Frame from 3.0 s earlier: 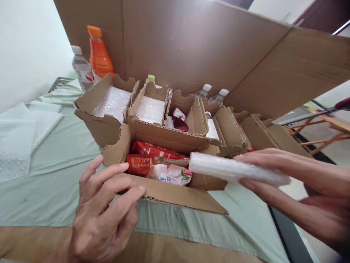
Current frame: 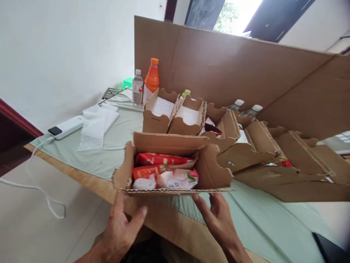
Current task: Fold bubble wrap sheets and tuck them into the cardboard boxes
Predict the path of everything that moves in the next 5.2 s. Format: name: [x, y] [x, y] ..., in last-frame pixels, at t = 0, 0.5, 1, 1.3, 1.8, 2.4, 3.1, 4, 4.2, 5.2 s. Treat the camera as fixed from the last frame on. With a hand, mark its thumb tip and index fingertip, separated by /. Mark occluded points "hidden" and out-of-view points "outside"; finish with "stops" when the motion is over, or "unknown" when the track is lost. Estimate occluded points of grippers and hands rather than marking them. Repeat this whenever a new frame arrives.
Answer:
cardboard box with red snack packets: [171, 168] [100, 138] [126, 116] [128, 111] stops
bubble wrap sheet: hidden hidden hidden hidden hidden hidden hidden hidden outside [189, 209]
left hand: [141, 201]/[133, 181] [110, 179]/[89, 162] [136, 146]/[120, 127] [146, 148]/[140, 134] [143, 167]/[138, 153] [140, 169]/[132, 155] [194, 202]/[199, 194] [191, 201]/[197, 196] [195, 198]/[198, 193] [191, 202]/[183, 197]
right hand: [193, 190]/[192, 183] [134, 132]/[137, 115] [136, 153]/[134, 139] [135, 151]/[133, 143] [135, 153]/[129, 151] [141, 165]/[139, 160] outside/[339, 223] outside outside [199, 220]/[194, 212]

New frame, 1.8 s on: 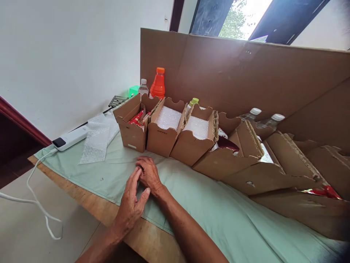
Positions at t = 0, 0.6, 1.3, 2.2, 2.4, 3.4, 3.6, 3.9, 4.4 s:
bubble wrap sheet: hidden hidden hidden hidden outside [208, 255] [225, 262] [212, 242] [217, 238]
left hand: [146, 186]/[141, 169] [144, 189]/[135, 170] [208, 233]/[213, 223] [203, 231]/[211, 225] [209, 229]/[212, 222] [206, 241]/[195, 230] [202, 253]/[199, 237] [184, 219]/[176, 196] [175, 212]/[179, 190]
right hand: [139, 167]/[132, 164] [145, 183]/[143, 176] outside outside unknown

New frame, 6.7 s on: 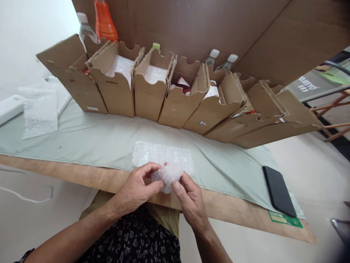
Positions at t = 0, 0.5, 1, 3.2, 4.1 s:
bubble wrap sheet: [167, 176] [168, 189] [166, 178] [165, 171] [165, 171]
left hand: [167, 183]/[166, 173] [152, 182]/[149, 174] [140, 171]/[137, 150] [157, 179]/[170, 170] [158, 178]/[170, 168]
right hand: [175, 180]/[168, 173] [188, 202]/[171, 177] [187, 180]/[199, 166] unknown

